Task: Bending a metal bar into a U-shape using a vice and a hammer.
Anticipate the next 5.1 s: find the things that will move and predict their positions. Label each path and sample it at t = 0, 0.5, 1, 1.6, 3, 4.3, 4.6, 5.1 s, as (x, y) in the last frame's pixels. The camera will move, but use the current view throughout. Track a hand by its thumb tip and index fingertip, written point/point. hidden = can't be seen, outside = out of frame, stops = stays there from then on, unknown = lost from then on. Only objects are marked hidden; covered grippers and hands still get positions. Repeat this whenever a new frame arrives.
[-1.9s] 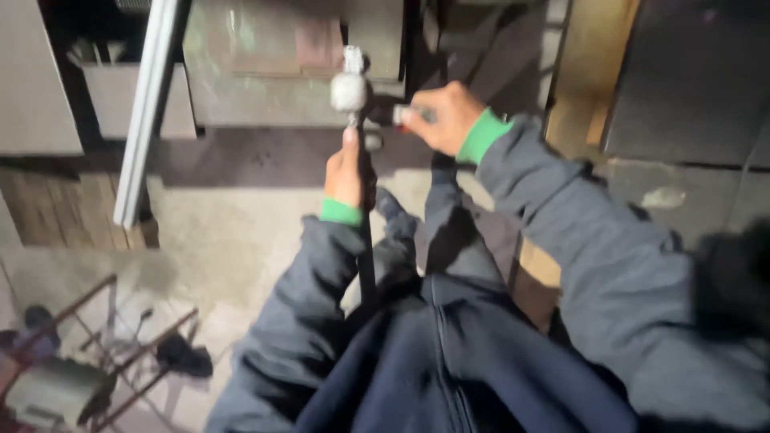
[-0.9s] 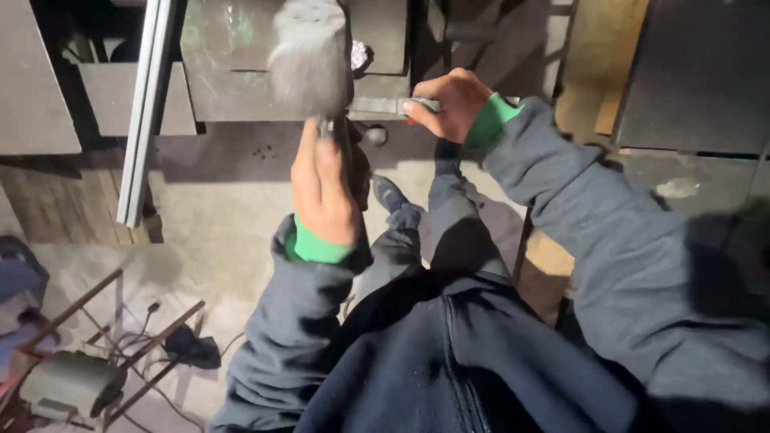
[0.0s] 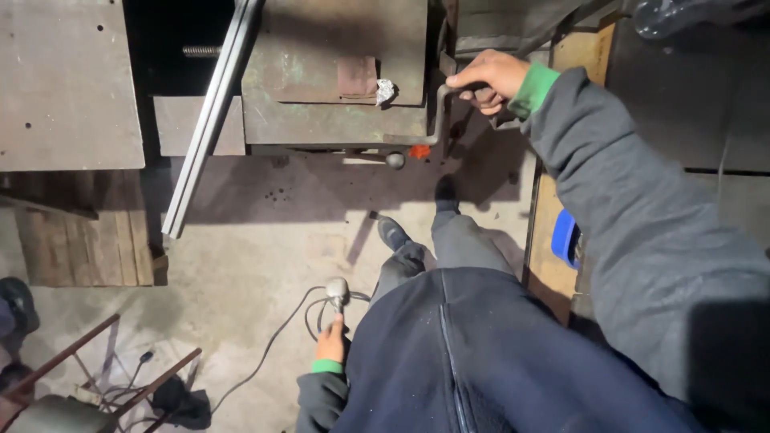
sledge hammer with steel pipe handle: (338, 310) (348, 311) (325, 250) (333, 199) (273, 69) (513, 181) (473, 213) (680, 218)
U-shaped bent flat metal bar: (472, 89) (491, 83) (528, 66) (528, 71) outside hidden outside outside
left hand: (337, 314)/(346, 327) (348, 313)/(356, 329) (337, 260)/(340, 275) (347, 210)/(349, 226) (299, 93)/(271, 82) (574, 201)/(558, 189) (520, 201)/(505, 193) outside
right hand: (451, 79)/(473, 95) (473, 60)/(470, 79) (531, 53)/(526, 67) (537, 64)/(523, 83) outside outside outside outside

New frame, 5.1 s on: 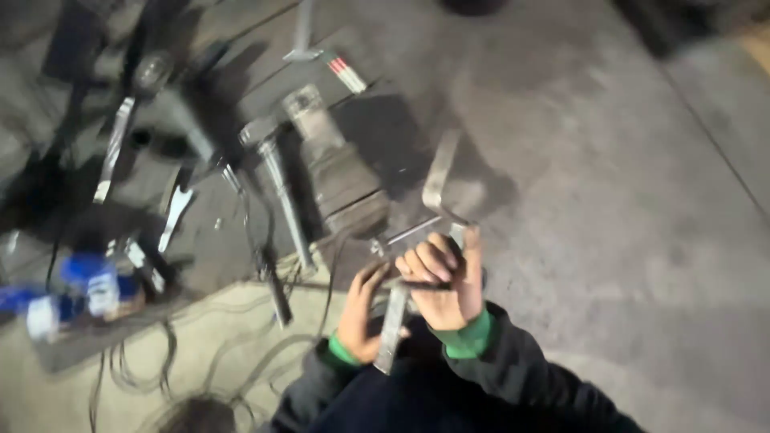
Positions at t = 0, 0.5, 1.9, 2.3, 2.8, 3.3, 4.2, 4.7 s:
U-shaped bent flat metal bar: (455, 259) (355, 259) (334, 243) (331, 251) (335, 267) (326, 257) (329, 247) (327, 245)
steel vice handle: (409, 232) (409, 232) (409, 232) (409, 232) (409, 232) (396, 223) (405, 200) (433, 202)
left hand: (402, 317)/(374, 267) (332, 259)/(355, 252) (291, 240)/(310, 238) (297, 246)/(314, 244) (287, 249)/(306, 249) (288, 241)/(308, 246) stops
right hand: (477, 226)/(454, 265) (379, 214)/(359, 236) (356, 226)/(351, 236) (357, 231)/(352, 241) (368, 231)/(371, 250) (385, 232)/(381, 225) (415, 182)/(436, 165) (457, 173)/(465, 164)

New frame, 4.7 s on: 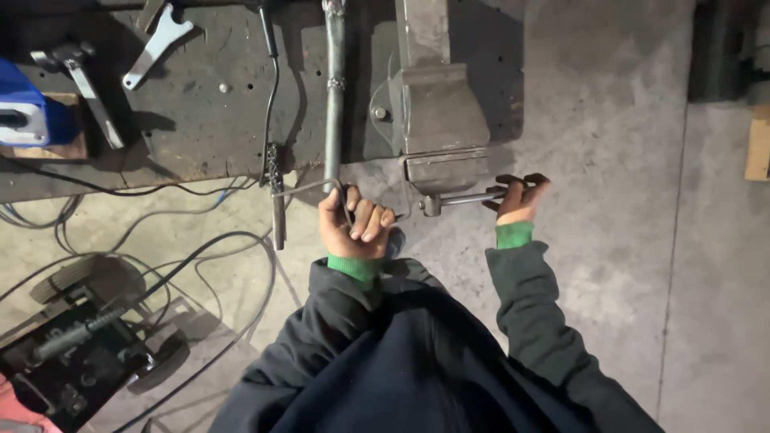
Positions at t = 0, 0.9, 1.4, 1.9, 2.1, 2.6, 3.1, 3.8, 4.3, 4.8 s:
U-shaped bent flat metal bar: (375, 224) (383, 225) (379, 215) (383, 215) (385, 219) (378, 217) (363, 212) (379, 202) (387, 201) (386, 205)
steel vice handle: (472, 198) (496, 189) stops
left hand: (331, 192)/(348, 211) (343, 197)/(366, 204) (339, 185)/(365, 192) (341, 185)/(369, 190) (343, 194)/(373, 194) (339, 221)/(313, 195) (342, 215)/(328, 199) (367, 193)/(349, 178) (376, 190)/(374, 192) (381, 202)/(379, 203)
right hand: (517, 183)/(528, 177) (397, 208)/(370, 186) (398, 206)/(370, 190) (403, 217)/(377, 200) (401, 209)/(367, 191) (407, 175)/(352, 163) (382, 173)/(329, 161) (394, 176)/(355, 167) (371, 175)/(356, 181) (387, 180)/(359, 182)

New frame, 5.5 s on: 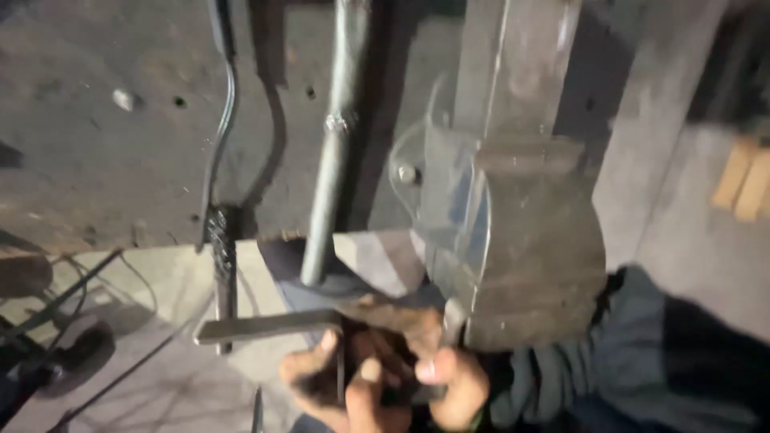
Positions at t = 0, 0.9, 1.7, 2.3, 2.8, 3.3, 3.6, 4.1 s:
U-shaped bent flat metal bar: (395, 391) outside outside outside outside outside outside (172, 387)
steel vice handle: (591, 347) (591, 347) (591, 347) (591, 347) outside outside hidden hidden
left hand: (352, 360)/(351, 362) (362, 386)/(321, 351) outside/(322, 392) (259, 416)/(336, 373) outside outside outside outside/(127, 404)
right hand: (425, 362)/(339, 315) outside/(325, 340) outside/(367, 373) outside/(355, 379) outside outside/(227, 359) (332, 381)/(238, 278) (452, 326)/(260, 208)

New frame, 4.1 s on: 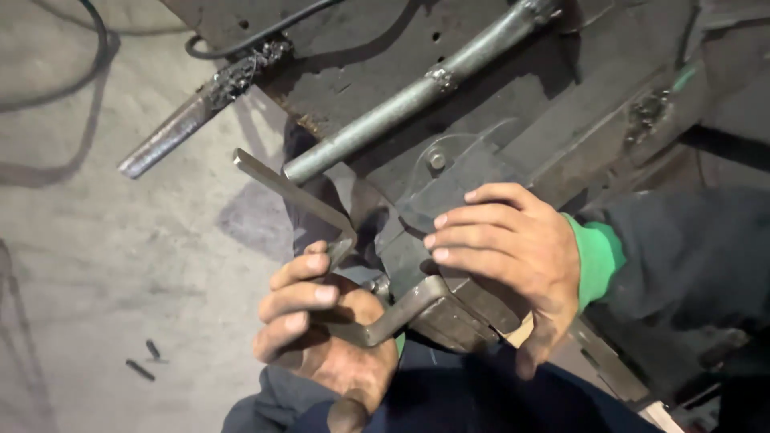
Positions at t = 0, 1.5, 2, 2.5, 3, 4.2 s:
U-shaped bent flat metal bar: (343, 327) (365, 317) (393, 342) (406, 402) outside outside
steel vice handle: hidden hidden hidden (473, 340) outside outside
left hand: (345, 432)/(295, 317) (380, 325)/(366, 339) (387, 332)/(368, 347) (346, 355)/(406, 374) unknown
right hand: (516, 383)/(442, 249) (492, 311)/(453, 264) (546, 326)/(501, 268) (494, 320)/(494, 308) outside/(546, 398) outside/(536, 414)

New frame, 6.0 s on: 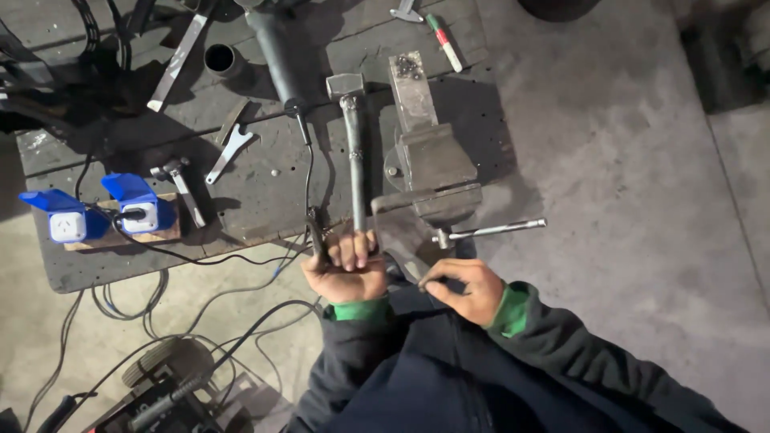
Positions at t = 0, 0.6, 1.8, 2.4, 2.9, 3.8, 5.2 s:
U-shaped bent flat metal bar: (351, 257) (363, 254) (385, 239) (397, 234) (398, 228) (409, 214) (468, 247)
steel vice handle: (491, 230) (498, 221) (488, 201) (491, 208) (490, 203) hidden (436, 202)
left hand: (313, 253)/(336, 266) (329, 247)/(350, 258) (347, 237)/(366, 250) (364, 228)/(383, 241) (365, 225)/(384, 237) (382, 208)/(401, 217) (451, 239)/(458, 221)
right hand: (429, 289)/(425, 285) (542, 206)/(544, 200) (517, 195)/(520, 195) (531, 179)/(525, 194) (514, 179)/(512, 188) (493, 203)/(489, 202) (447, 164)/(451, 132)

